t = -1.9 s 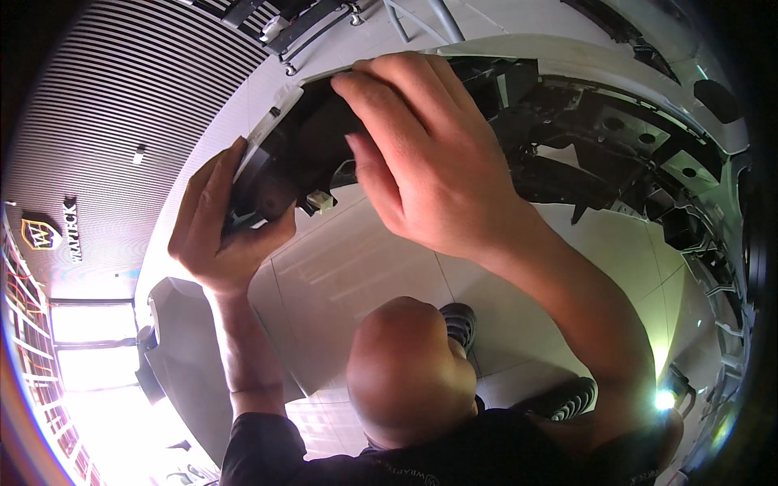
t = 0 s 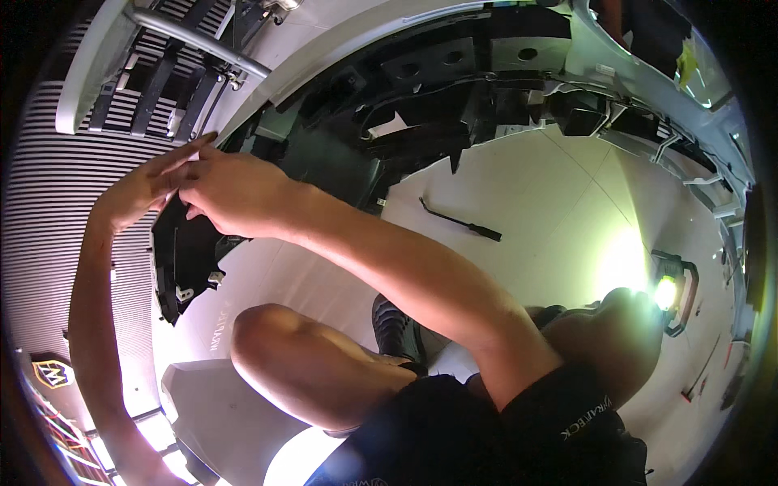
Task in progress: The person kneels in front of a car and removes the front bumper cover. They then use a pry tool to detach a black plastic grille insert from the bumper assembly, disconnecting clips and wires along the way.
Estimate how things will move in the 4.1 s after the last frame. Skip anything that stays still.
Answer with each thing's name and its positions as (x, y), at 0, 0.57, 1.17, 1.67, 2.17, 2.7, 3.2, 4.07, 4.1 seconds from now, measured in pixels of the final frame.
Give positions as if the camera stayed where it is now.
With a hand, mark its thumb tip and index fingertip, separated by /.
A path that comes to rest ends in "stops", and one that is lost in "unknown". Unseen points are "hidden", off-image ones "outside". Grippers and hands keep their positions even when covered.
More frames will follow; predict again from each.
front bumper cover with black plastic inserts: (486, 79) (480, 90) (494, 80) (511, 79) (526, 73) (536, 57) (527, 65) (519, 82) (520, 83)
left hand: (190, 170)/(203, 145) (192, 159)/(207, 138) (204, 143)/(216, 129) (441, 4)/outside (433, 7)/outside (439, 10)/outside (425, 11)/outside (433, 8)/outside (434, 8)/outside
right hand: (202, 212)/(200, 204) (208, 200)/(199, 195) (253, 110)/(264, 117) (331, 43)/(327, 71) (329, 71)/(339, 87) unknown

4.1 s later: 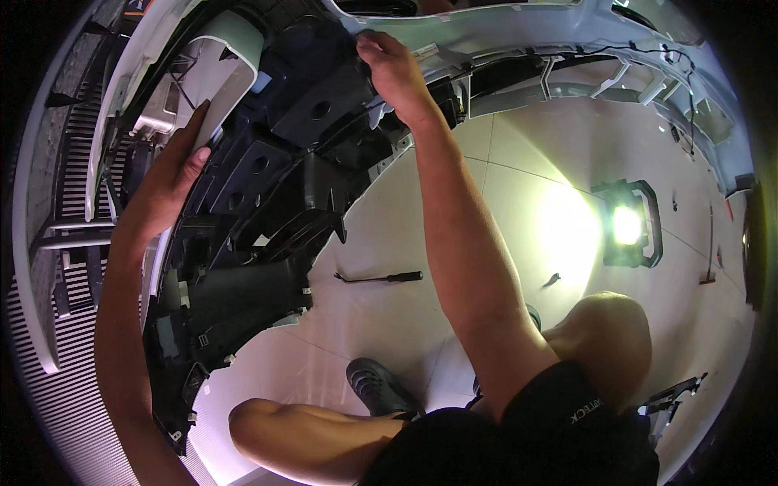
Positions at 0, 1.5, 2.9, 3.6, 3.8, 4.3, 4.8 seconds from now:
front bumper cover with black plastic inserts: (334, 140) (325, 135) (319, 145) (329, 137) (326, 139) (320, 145) (318, 131)
left hand: (205, 147)/(205, 105) (212, 135)/(204, 102) (220, 128)/(209, 109) (223, 125)/(213, 94) (224, 126)/(214, 98) (220, 131)/(200, 107) (188, 143)/(178, 113)
right hand: (361, 43)/(360, 36) outside (330, 17)/outside outside outside (385, 82)/(380, 85) (340, 118)/(344, 135)

